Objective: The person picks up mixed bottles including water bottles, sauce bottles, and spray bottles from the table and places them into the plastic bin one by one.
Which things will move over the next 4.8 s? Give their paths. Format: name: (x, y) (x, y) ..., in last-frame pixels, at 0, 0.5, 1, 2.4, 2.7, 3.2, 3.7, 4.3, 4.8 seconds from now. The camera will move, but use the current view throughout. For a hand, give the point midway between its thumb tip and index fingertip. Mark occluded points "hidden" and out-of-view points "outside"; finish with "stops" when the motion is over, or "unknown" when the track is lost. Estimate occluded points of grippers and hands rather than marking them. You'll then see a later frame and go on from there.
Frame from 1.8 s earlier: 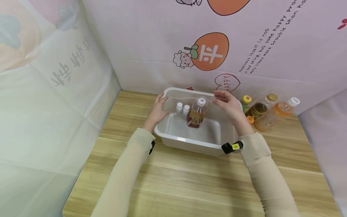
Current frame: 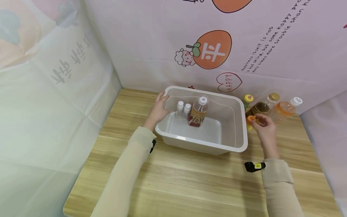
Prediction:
yellow squeeze bottle with orange cap: (249, 125) (249, 124) (249, 124) (251, 126) (256, 124) (270, 117) (264, 111) (240, 109) (226, 112)
right hand: (256, 117) (254, 119) (253, 120) (259, 120) (268, 117) (289, 104) (282, 95) (250, 95) (234, 100)

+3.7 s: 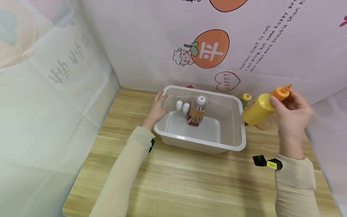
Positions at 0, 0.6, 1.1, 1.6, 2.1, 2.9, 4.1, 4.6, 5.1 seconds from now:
yellow squeeze bottle with orange cap: (261, 109) (238, 107) (224, 111) (215, 112) (213, 111) (210, 113) stops
right hand: (280, 93) (248, 93) (232, 99) (223, 102) (220, 101) (216, 105) (220, 104) (234, 94) (248, 92)

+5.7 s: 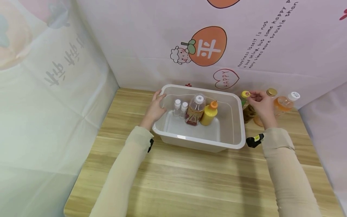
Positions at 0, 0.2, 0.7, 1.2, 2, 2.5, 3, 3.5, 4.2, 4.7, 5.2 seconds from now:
green-labeled sauce bottle with yellow cap: (243, 101) (244, 101) (244, 101) (244, 103) (246, 107) (246, 109) (246, 112) (246, 112) (250, 109) (258, 107) (267, 103)
right hand: (252, 95) (251, 95) (250, 95) (249, 93) (250, 98) (251, 100) (250, 103) (251, 103) (262, 96) (279, 89) (296, 81)

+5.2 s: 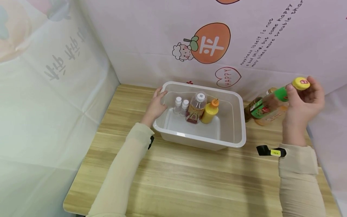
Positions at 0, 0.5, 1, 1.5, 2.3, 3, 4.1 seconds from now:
green-labeled sauce bottle with yellow cap: (270, 102) (266, 99) (250, 101) (226, 103) (204, 107) (186, 108) (176, 111)
right hand: (301, 81) (296, 78) (274, 79) (242, 82) (212, 88) (190, 92) (180, 97)

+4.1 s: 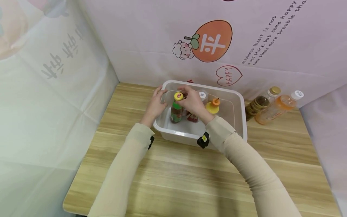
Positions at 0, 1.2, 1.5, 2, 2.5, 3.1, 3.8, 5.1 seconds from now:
right hand: (180, 96) (182, 97) (193, 90) (220, 85) (259, 77) (283, 85) (277, 87) (271, 91)

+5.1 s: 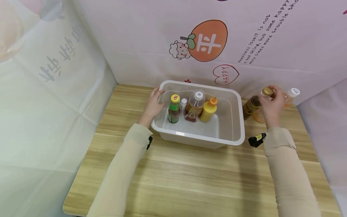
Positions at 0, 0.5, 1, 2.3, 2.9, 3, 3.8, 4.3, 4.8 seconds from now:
tall oil bottle with gold cap: (254, 104) (255, 108) (263, 96) (244, 93) (222, 102) (219, 103) (203, 112) (196, 114) (193, 115)
right hand: (267, 90) (270, 92) (285, 77) (266, 68) (237, 79) (234, 81) (211, 94) (204, 97) (201, 100)

